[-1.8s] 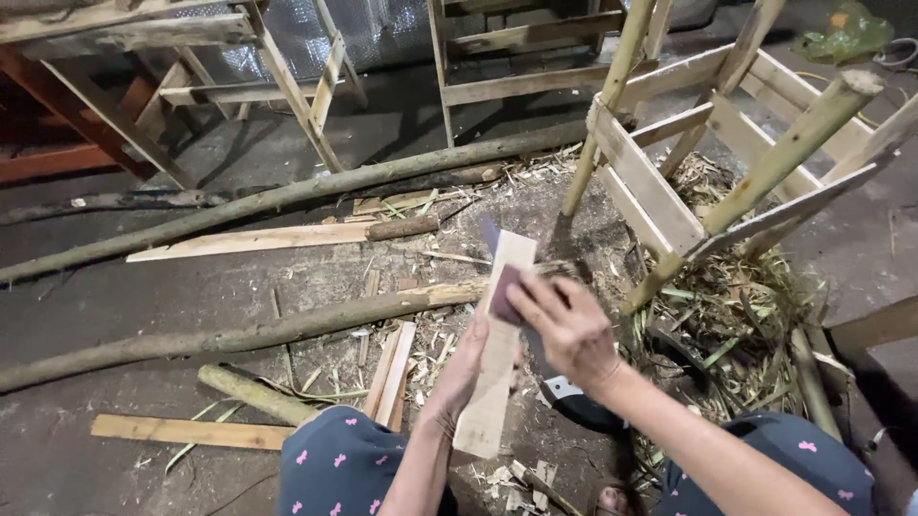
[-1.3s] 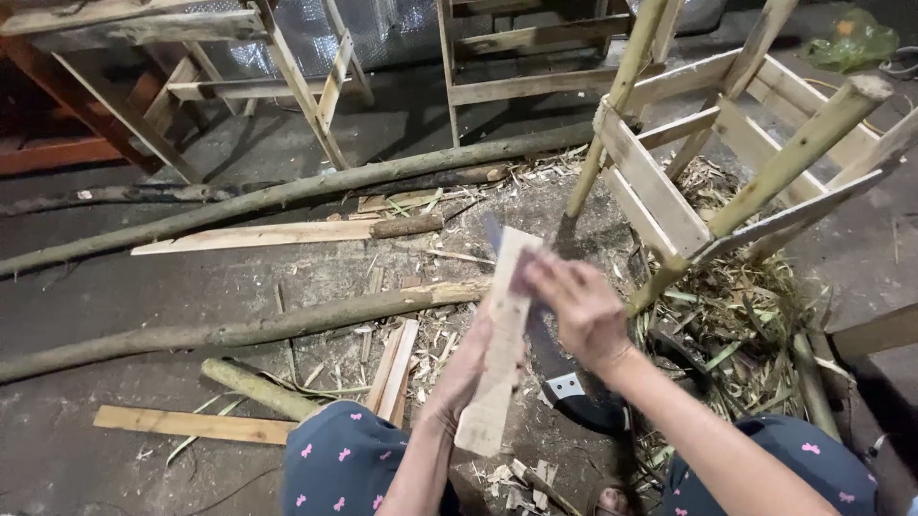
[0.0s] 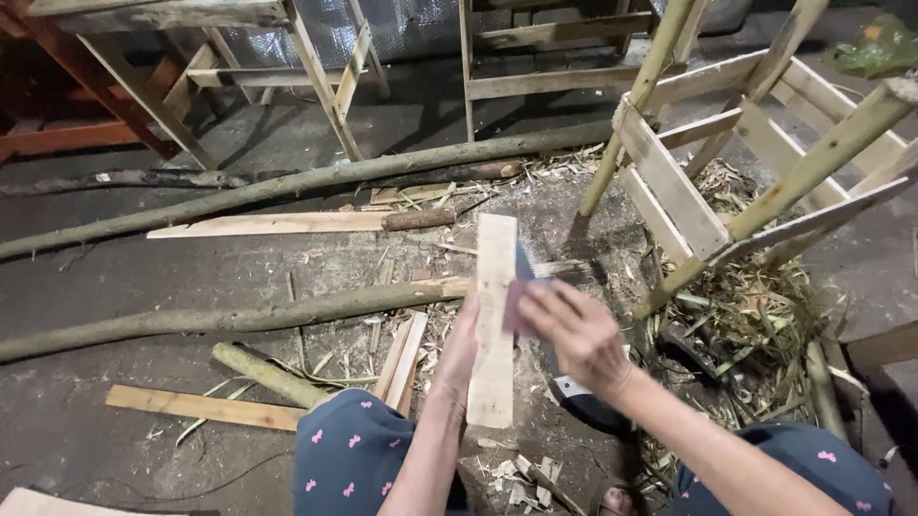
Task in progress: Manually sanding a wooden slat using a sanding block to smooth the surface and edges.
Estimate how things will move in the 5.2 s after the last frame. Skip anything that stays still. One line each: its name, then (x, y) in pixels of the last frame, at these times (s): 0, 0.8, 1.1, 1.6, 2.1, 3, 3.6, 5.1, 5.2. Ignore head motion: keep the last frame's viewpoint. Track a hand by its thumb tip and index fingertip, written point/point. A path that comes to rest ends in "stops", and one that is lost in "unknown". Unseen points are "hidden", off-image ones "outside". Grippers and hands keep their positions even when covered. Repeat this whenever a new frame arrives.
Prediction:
pale flat wooden slat: (493, 321) (500, 320) (498, 318) (490, 316) (493, 319) (492, 321) (523, 345) (534, 339) (533, 339)
maroon sandpaper pad: (519, 308) (558, 273) (553, 284) (500, 361) (509, 323) (485, 415) (548, 265) (616, 227) (619, 226)
left hand: (470, 288)/(485, 274) (502, 311)/(486, 272) (492, 305)/(485, 271) (462, 288)/(508, 294) (478, 297)/(496, 276) (464, 285)/(508, 302) (529, 339)/(532, 291) (536, 351)/(543, 291) (535, 351)/(541, 291)
right hand: (545, 322)/(512, 309) (577, 287)/(557, 259) (567, 299)/(549, 272) (529, 355)/(500, 346) (523, 333)/(510, 318) (521, 399)/(482, 393) (582, 286)/(546, 262) (631, 250)/(627, 208) (629, 247)/(628, 205)

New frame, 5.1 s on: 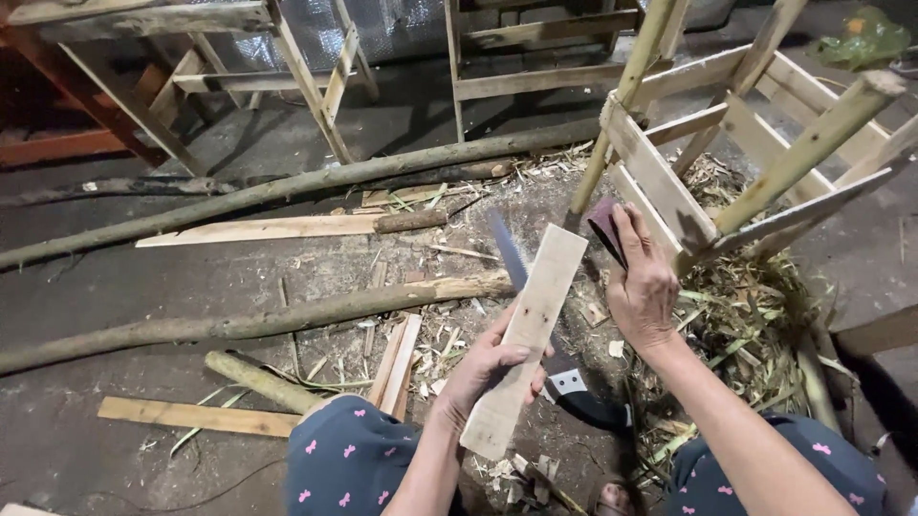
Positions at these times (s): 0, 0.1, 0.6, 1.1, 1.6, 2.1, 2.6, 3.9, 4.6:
pale flat wooden slat: (526, 340) (525, 340) (518, 362) (529, 358) stops
maroon sandpaper pad: (605, 226) (608, 226) (554, 268) (576, 236) (577, 234) (601, 229) (595, 250) (606, 244) (606, 245)
left hand: (529, 351)/(535, 292) (527, 352)/(532, 292) (551, 350)/(538, 286) (549, 367)/(548, 297) (540, 362)/(540, 294) (530, 361)/(537, 294) (551, 342)/(538, 292) (556, 353)/(533, 302) (552, 353)/(532, 303)
right hand: (621, 248)/(615, 208) (619, 246)/(616, 204) (573, 273)/(557, 249) (587, 260)/(570, 226) (592, 247)/(567, 223) (607, 246)/(600, 219) (615, 238)/(589, 240) (586, 277)/(590, 248) (583, 278)/(588, 263)

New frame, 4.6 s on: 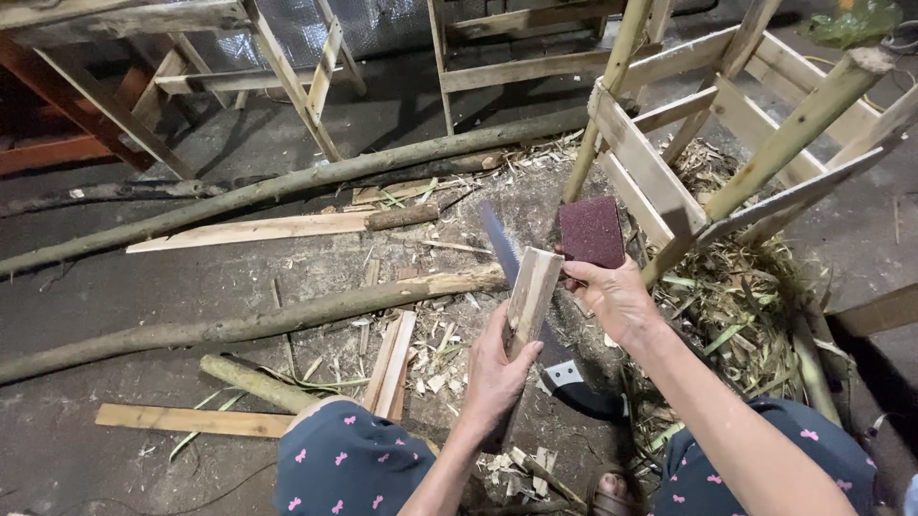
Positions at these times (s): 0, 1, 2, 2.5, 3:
pale flat wooden slat: (519, 348) (514, 370) (520, 371) (518, 369) (528, 376)
maroon sandpaper pad: (591, 234) (542, 265) (541, 255) (538, 255) (550, 253)
left hand: (541, 345)/(519, 295) (514, 321)/(519, 297) (517, 319)/(523, 293) (521, 322)/(520, 301) (526, 325)/(526, 306)
right hand: (569, 268)/(574, 253) (561, 281)/(555, 249) (554, 274)/(552, 243) (550, 279)/(547, 243) (563, 277)/(546, 240)

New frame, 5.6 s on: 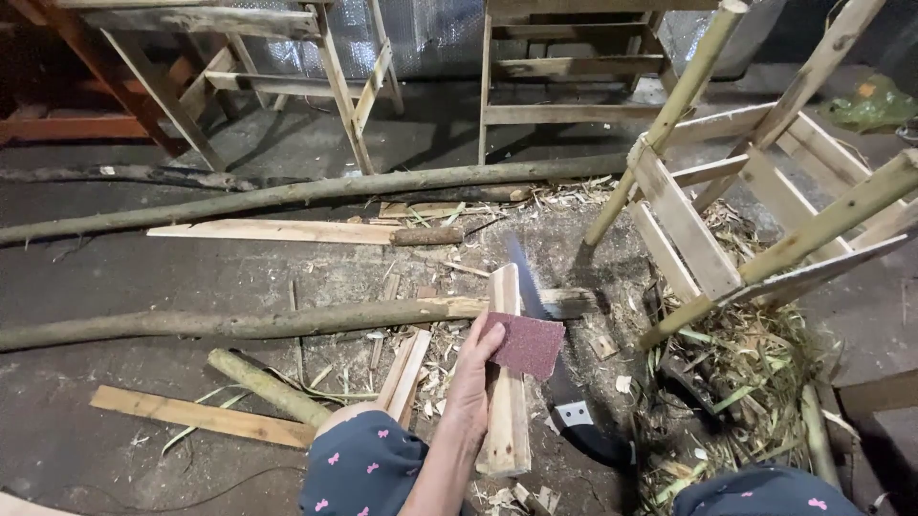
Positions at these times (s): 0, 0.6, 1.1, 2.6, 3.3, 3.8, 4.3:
pale flat wooden slat: (505, 373) (507, 372) (509, 370) (510, 377) (502, 361) (519, 386) (522, 380)
maroon sandpaper pad: (524, 345) (525, 342) (526, 340) (515, 357) (496, 396) (521, 344) (628, 271)
left hand: (503, 331)/(490, 306) (504, 331)/(491, 307) (506, 328)/(494, 300) (496, 326)/(527, 336) (494, 322)/(514, 348) (517, 326)/(548, 358) (504, 331)/(510, 302)
right hand: outside/(540, 509) outside/(405, 447) (530, 449)/(503, 331) (532, 378)/(520, 354) (509, 413)/(495, 393) (520, 345)/(525, 342) (627, 302)/(636, 257)

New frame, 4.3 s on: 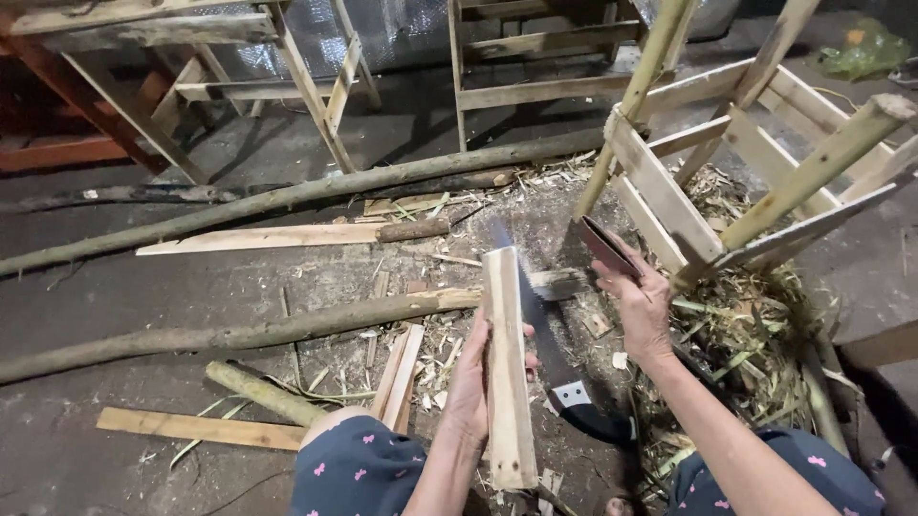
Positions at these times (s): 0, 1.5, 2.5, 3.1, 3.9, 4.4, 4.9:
pale flat wooden slat: (506, 367) (506, 377) (494, 384) (497, 386) (508, 391) (486, 374) (475, 355)
maroon sandpaper pad: (607, 248) (545, 282) (522, 313) (517, 312) (543, 283) (520, 308) (477, 423)
left hand: (483, 319)/(490, 289) (489, 323)/(534, 329) (482, 322)/(522, 330) (490, 325)/(529, 334) (501, 329)/(531, 322) (463, 310)/(498, 314) (452, 302)/(482, 292)
right hand: (608, 279)/(614, 233) (573, 310)/(553, 271) (538, 332)/(521, 307) (527, 325)/(516, 304) (561, 302)/(545, 266) (546, 321)/(512, 298) (489, 429)/(472, 420)

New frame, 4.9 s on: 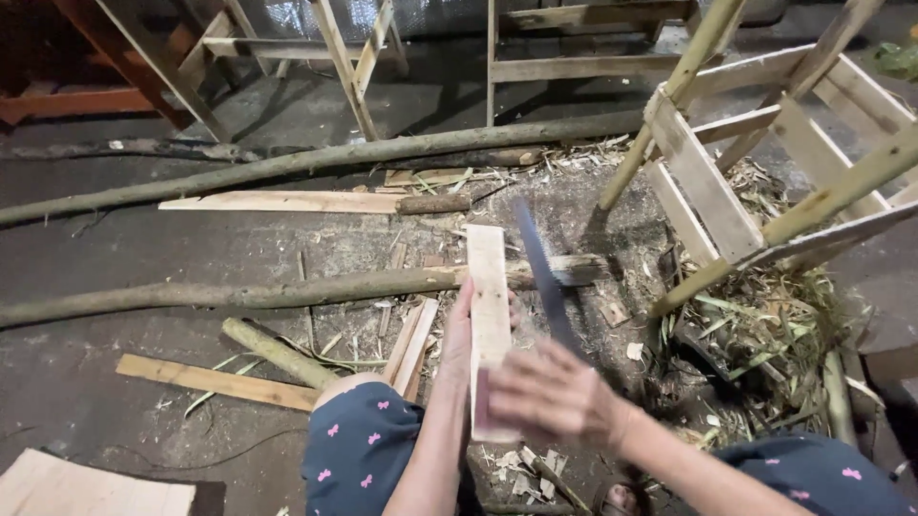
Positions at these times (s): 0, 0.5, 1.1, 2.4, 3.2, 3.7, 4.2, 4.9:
pale flat wooden slat: (491, 333) (495, 335) (497, 320) (514, 285) (522, 298) (516, 296) (533, 311) (537, 330)
maroon sandpaper pad: (491, 400) (506, 334) (507, 336) (513, 318) (514, 314) (501, 362) (555, 276) (562, 269)
left hand: (471, 277)/(501, 270) (480, 278)/(515, 282) (484, 254)/(518, 269) (510, 229)/(533, 234) (518, 242)/(541, 247) (501, 239)/(533, 256) (522, 256)/(551, 273) (560, 309)/(553, 256)
right hand: (502, 406)/(486, 397) (518, 352)/(509, 328) (520, 348)/(505, 333) (518, 316)/(511, 305) (521, 323)/(506, 307) (503, 379)/(489, 358) (558, 293)/(552, 269) (547, 316)/(560, 261)

